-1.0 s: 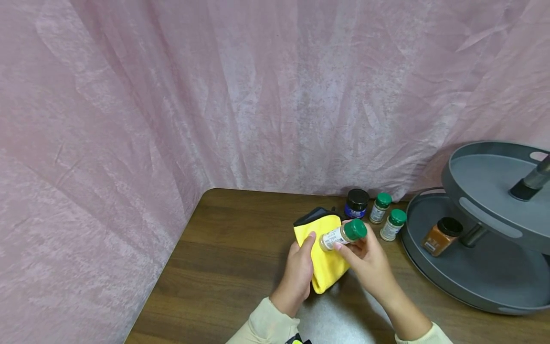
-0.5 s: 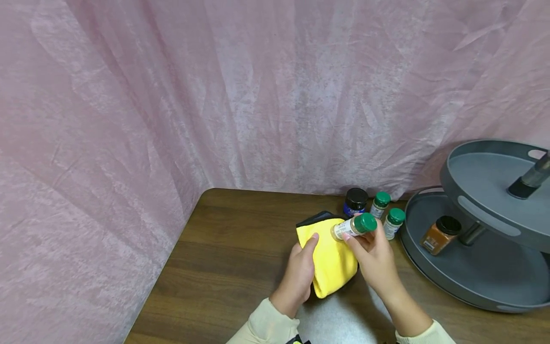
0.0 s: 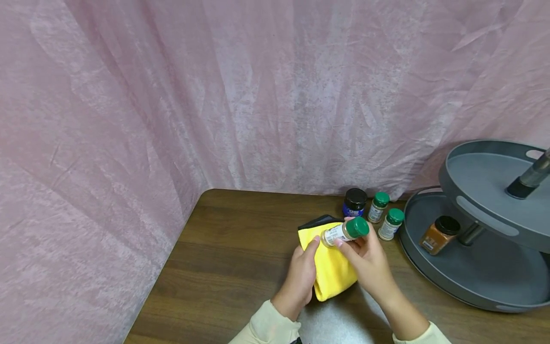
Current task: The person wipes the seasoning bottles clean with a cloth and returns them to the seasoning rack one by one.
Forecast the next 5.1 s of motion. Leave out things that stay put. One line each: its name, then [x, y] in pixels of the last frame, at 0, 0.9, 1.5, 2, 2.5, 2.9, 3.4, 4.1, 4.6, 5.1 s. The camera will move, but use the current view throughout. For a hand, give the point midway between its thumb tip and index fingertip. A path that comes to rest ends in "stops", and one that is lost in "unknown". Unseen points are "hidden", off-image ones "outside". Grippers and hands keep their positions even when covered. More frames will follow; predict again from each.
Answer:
yellow cloth with black trim: [329, 260] [322, 251] [320, 249] [320, 248] stops
green-capped seasoning bottle: [345, 232] [346, 231] [350, 228] [365, 227] [386, 232] [405, 235] [431, 246] [464, 253] [470, 259] [464, 263]
left hand: [321, 237] [313, 230] [312, 229] [312, 229] stops
right hand: [339, 230] [340, 228] [344, 228] [360, 227] [382, 231] [400, 236] [430, 242] [465, 253] [472, 261] [471, 269]

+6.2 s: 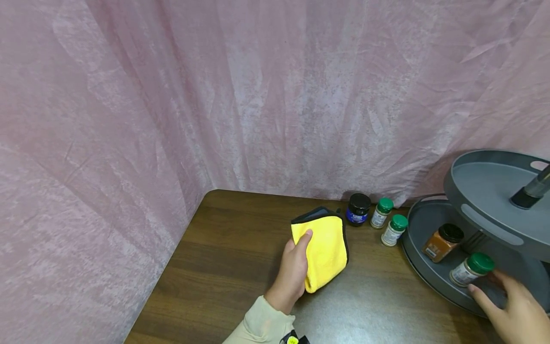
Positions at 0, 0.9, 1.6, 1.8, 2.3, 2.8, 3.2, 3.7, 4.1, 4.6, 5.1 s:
right hand: [476, 279] [475, 303] [439, 287] [431, 280] [412, 260] [408, 256] [411, 260] [406, 256] [407, 257] [406, 255] [404, 233]

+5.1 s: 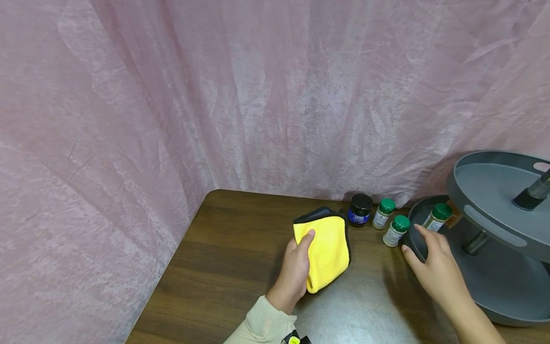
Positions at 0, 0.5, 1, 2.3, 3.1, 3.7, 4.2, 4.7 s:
yellow cloth with black trim: [325, 248] [326, 250] [325, 249] [323, 244] [326, 241] [330, 240] [336, 236] [336, 237]
green-capped seasoning bottle: [396, 230] [396, 230] [396, 231] [354, 248] [348, 250] [355, 247] [355, 252] [348, 260]
left hand: [315, 230] [316, 231] [315, 231] [311, 224] [329, 241] [334, 244] stops
right hand: [406, 234] [400, 224] [396, 223] [344, 237] [336, 243] [342, 240] [340, 246] [333, 256]

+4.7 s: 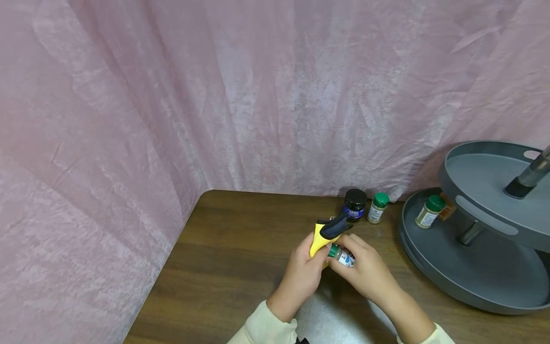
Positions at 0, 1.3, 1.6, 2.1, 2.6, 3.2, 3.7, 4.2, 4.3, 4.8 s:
yellow cloth with black trim: [329, 233] [327, 236] [326, 236] [328, 244] [329, 239] [323, 234] [329, 223] [340, 215] [342, 215] [315, 212]
green-capped seasoning bottle: [342, 256] [343, 252] [341, 254] [350, 244] [348, 249] [340, 257] [335, 253] [354, 215] [358, 212] [329, 227]
left hand: [329, 239] [329, 239] [328, 237] [329, 238] [331, 238] [324, 230] [332, 227] [341, 224] [342, 224] [319, 213]
right hand: [327, 253] [329, 248] [327, 250] [335, 238] [333, 243] [327, 239] [333, 231] [345, 210] [348, 207] [326, 218]

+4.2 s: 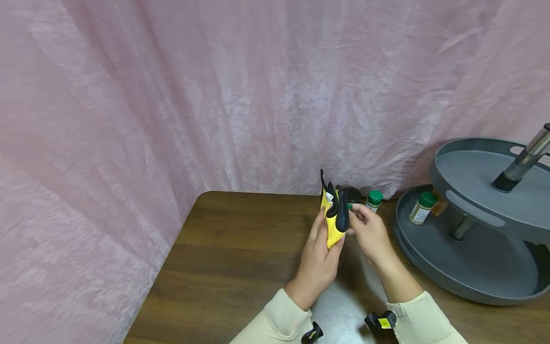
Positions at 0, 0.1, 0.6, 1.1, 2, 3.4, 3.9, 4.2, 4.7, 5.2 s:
yellow cloth with black trim: [335, 212] [337, 212] [311, 210] [312, 211] [308, 208] [305, 208] [317, 215] [310, 212] [309, 208] [318, 215]
green-capped seasoning bottle: [349, 212] [353, 209] [325, 225] [325, 223] [320, 228] [319, 226] [333, 213] [325, 220] [321, 227] [332, 216]
left hand: [336, 221] [337, 221] [315, 211] [314, 213] [310, 210] [308, 210] [322, 215] [314, 213] [311, 212] [322, 216]
right hand: [340, 207] [342, 205] [321, 216] [322, 215] [316, 220] [315, 222] [330, 210] [322, 215] [317, 221] [330, 211]

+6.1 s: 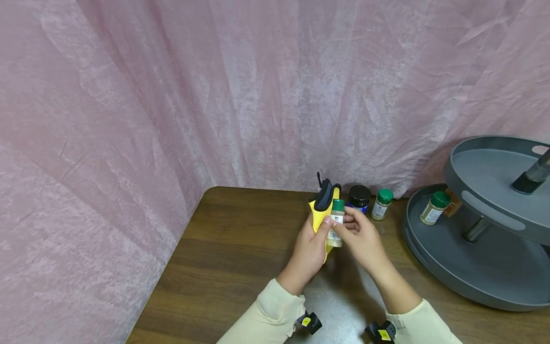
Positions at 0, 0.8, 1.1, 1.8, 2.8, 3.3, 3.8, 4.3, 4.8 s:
yellow cloth with black trim: [322, 207] [316, 203] [321, 203] [316, 203] [330, 206] [317, 215] [321, 225] [323, 226] [317, 225]
green-capped seasoning bottle: [336, 223] [328, 227] [334, 222] [329, 223] [345, 208] [335, 217] [339, 217] [348, 210] [335, 218]
left hand: [327, 212] [319, 207] [325, 209] [321, 208] [333, 213] [318, 208] [316, 212] [315, 210] [307, 206]

